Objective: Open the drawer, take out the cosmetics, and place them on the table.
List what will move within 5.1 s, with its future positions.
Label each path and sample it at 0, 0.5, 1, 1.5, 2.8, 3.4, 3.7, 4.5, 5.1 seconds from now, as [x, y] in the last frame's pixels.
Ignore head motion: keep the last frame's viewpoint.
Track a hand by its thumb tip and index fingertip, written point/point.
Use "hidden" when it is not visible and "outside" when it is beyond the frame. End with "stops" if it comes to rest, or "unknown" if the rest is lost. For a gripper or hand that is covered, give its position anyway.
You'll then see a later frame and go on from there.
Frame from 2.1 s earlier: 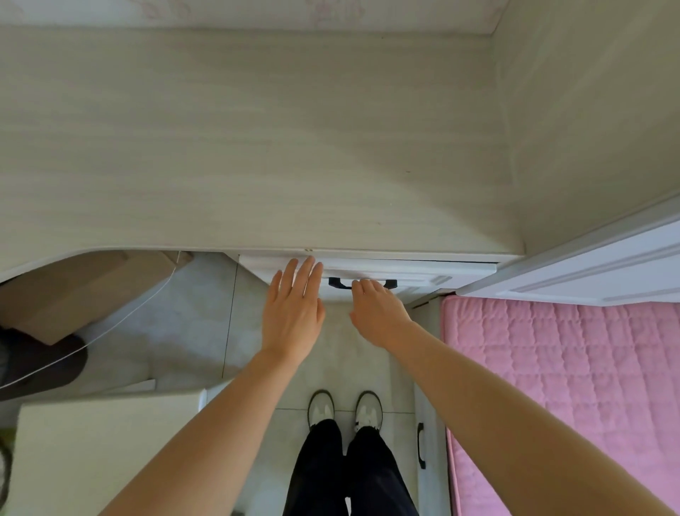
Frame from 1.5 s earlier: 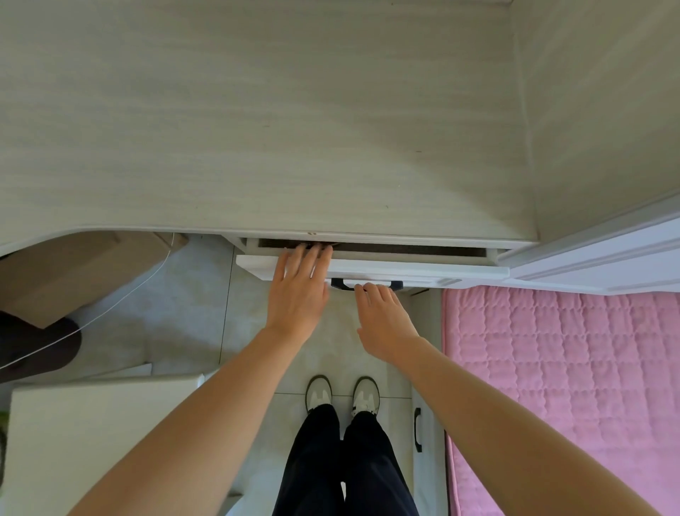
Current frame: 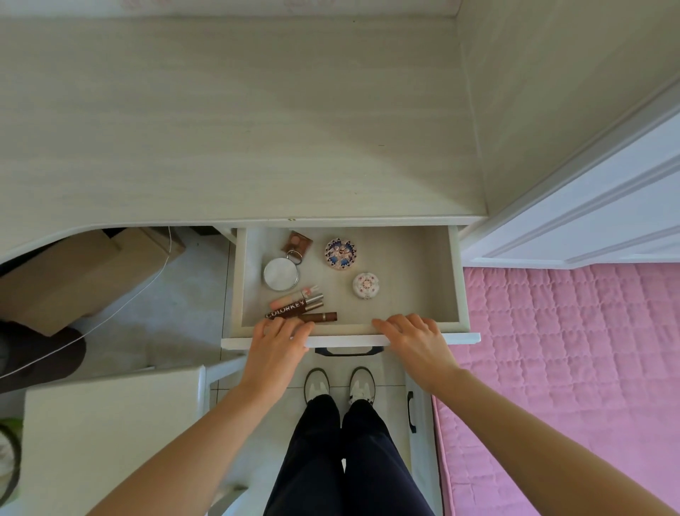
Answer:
white wooden drawer with black handle: [348, 287] [349, 302] [352, 311] stops
round white compact with metal ring: [280, 273] [280, 273] [280, 273] [275, 272] [288, 271] [209, 187] [207, 133] [221, 90] [226, 102]
ornate blue and rose-gold compact: [340, 253] [340, 253] [340, 253] [333, 257] [329, 262] [275, 186] [272, 125] [265, 95] [270, 111]
left hand: [299, 357]/[305, 328] [300, 387]/[304, 357] [297, 322]/[296, 312] [287, 293]/[279, 270] [300, 281]/[289, 275] [230, 192]/[235, 190] [219, 135]/[221, 134] [227, 89]/[223, 83] [229, 95]/[220, 97]
right hand: [412, 364]/[384, 329] [402, 385]/[382, 356] [367, 317]/[362, 303] [340, 275]/[356, 259] [343, 279]/[346, 256] [304, 184]/[297, 191] [291, 116]/[286, 126] [268, 84]/[275, 92] [271, 101]/[281, 99]

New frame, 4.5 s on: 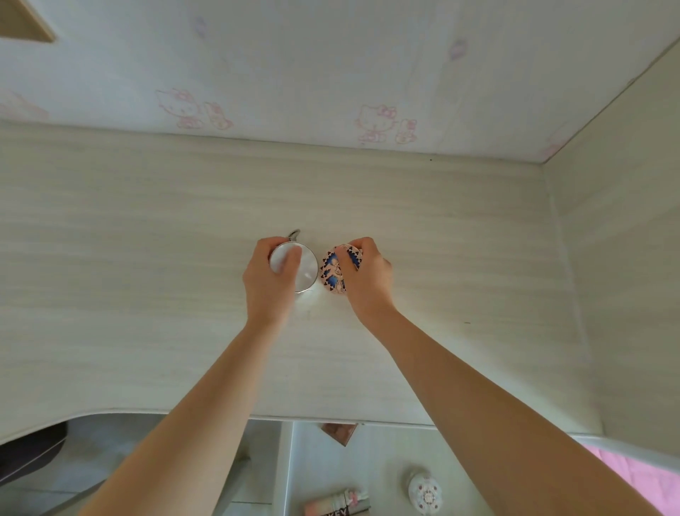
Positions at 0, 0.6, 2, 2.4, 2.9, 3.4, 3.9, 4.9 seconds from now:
square brown eyeshadow palette: [339, 431] [339, 431] [339, 431] [339, 431] [342, 419] [359, 427] [375, 462] [297, 365]
small white floral jar: [425, 493] [425, 493] [425, 493] [425, 493] [424, 491] [414, 489] [426, 497] [372, 361]
left hand: [293, 249]/[289, 241] [295, 256]/[281, 247] [329, 448]/[331, 417] [348, 485]/[352, 465] [346, 427]/[330, 407] [353, 443]/[357, 416] [375, 462]/[378, 433] [295, 345]/[292, 338]
right hand: [343, 246]/[347, 249] [340, 257]/[349, 250] [391, 441]/[397, 397] [432, 515]/[429, 479] [418, 493]/[435, 467] [407, 497]/[421, 466] [417, 502]/[421, 474] [360, 334]/[371, 333]

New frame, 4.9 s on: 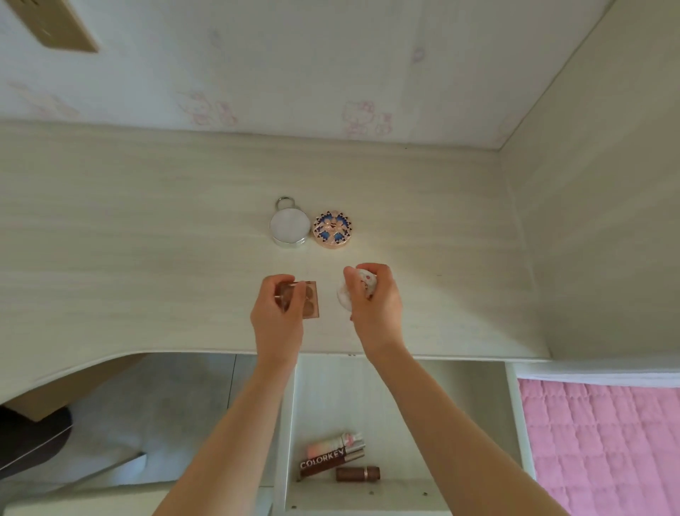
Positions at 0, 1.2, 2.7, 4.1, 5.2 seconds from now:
square brown eyeshadow palette: [300, 299] [293, 269] [293, 264] stops
small white floral jar: [358, 289] [332, 266] [329, 260] stops
pink cosmetic tube and red lip pencil: [331, 446] [331, 446] [331, 446] [334, 430] [334, 426]
brown lipstick and brown Colorkey pencil: [350, 470] [350, 470] [350, 470] [355, 455] [344, 468]
left hand: [297, 284]/[294, 278] [296, 265]/[285, 259] [338, 428]/[349, 405] [326, 445]/[328, 423] [333, 434]/[328, 429]
right hand: [348, 269]/[357, 271] [317, 266]/[338, 248] [382, 436]/[384, 409] [368, 461]/[365, 448] [358, 460]/[354, 456]

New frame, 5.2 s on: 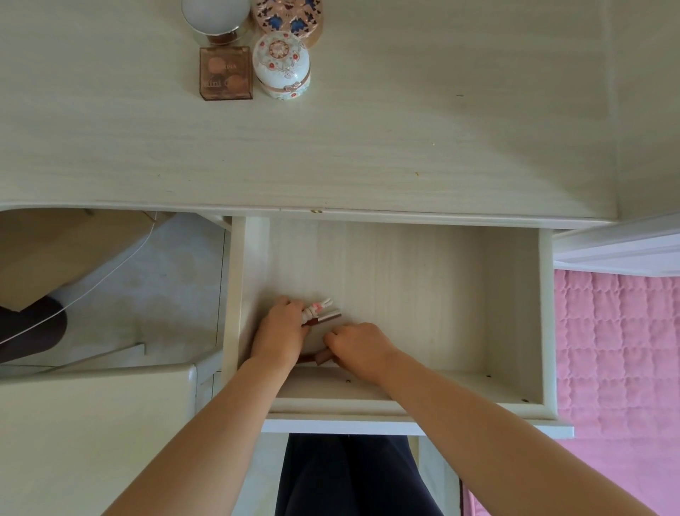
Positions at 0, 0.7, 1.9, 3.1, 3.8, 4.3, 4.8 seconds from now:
pink cosmetic tube and red lip pencil: [311, 314] [297, 312] [319, 140] [364, 60] [369, 73] [365, 79] [365, 79]
brown lipstick and brown Colorkey pencil: [324, 356] [377, 343] [407, 162] [403, 65] stops
left hand: [307, 321]/[302, 315] [306, 310]/[305, 317] [331, 132]/[338, 132] [369, 65]/[361, 66] [361, 60]/[345, 62] [351, 80]/[341, 65] [326, 219]/[341, 170]
right hand: [337, 348]/[333, 344] [385, 355]/[387, 354] [384, 146]/[373, 150] [409, 48]/[417, 62] [416, 42]/[439, 43] [432, 47]/[437, 50] [411, 192]/[414, 156]

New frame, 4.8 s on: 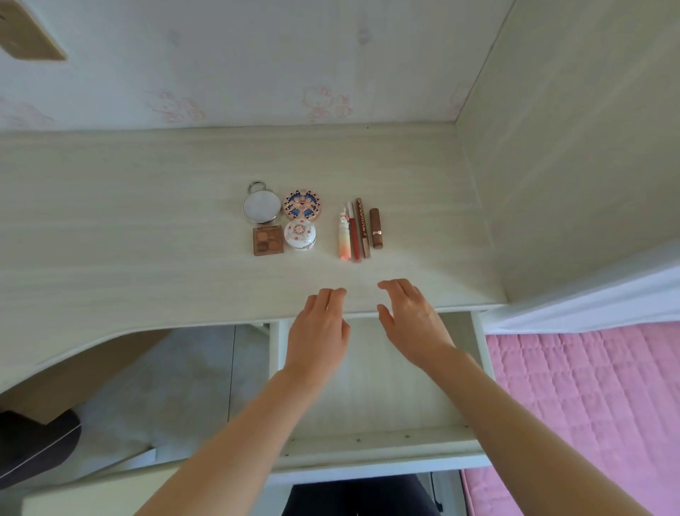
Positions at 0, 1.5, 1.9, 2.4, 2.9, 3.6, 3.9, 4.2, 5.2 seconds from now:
white wooden drawer with black handle: [380, 396] [380, 383] [379, 376] [379, 358] [377, 345] [376, 335] [376, 334] [376, 335] [374, 325]
left hand: [336, 323]/[341, 295] [340, 502]/[351, 462] [343, 474]/[351, 436] [344, 414]/[351, 383] [338, 395]/[347, 360] [337, 360]/[341, 339] [317, 354]/[319, 364] [313, 348]/[316, 350] [319, 331]/[317, 332]
right hand: [381, 304]/[380, 283] [435, 469]/[419, 442] [434, 449]/[415, 419] [430, 428]/[412, 389] [423, 391]/[408, 356] [422, 365]/[408, 335] [432, 357]/[426, 352] [438, 336]/[436, 339] [442, 333]/[434, 328]

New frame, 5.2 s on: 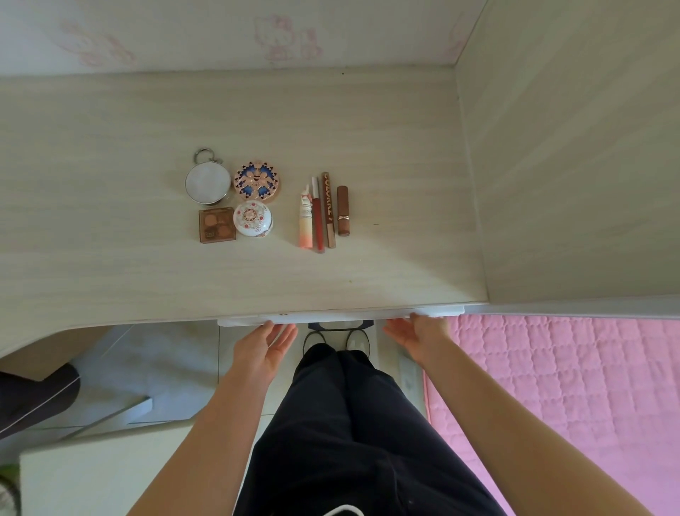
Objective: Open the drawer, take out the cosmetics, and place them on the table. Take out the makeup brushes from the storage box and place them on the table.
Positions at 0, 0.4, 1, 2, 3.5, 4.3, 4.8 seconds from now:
left hand: [279, 325]/[279, 323] [274, 318]/[281, 313] [336, 322]/[342, 323] outside outside outside outside
right hand: [414, 328]/[407, 319] [417, 318]/[406, 301] [414, 331]/[416, 318] outside outside outside outside

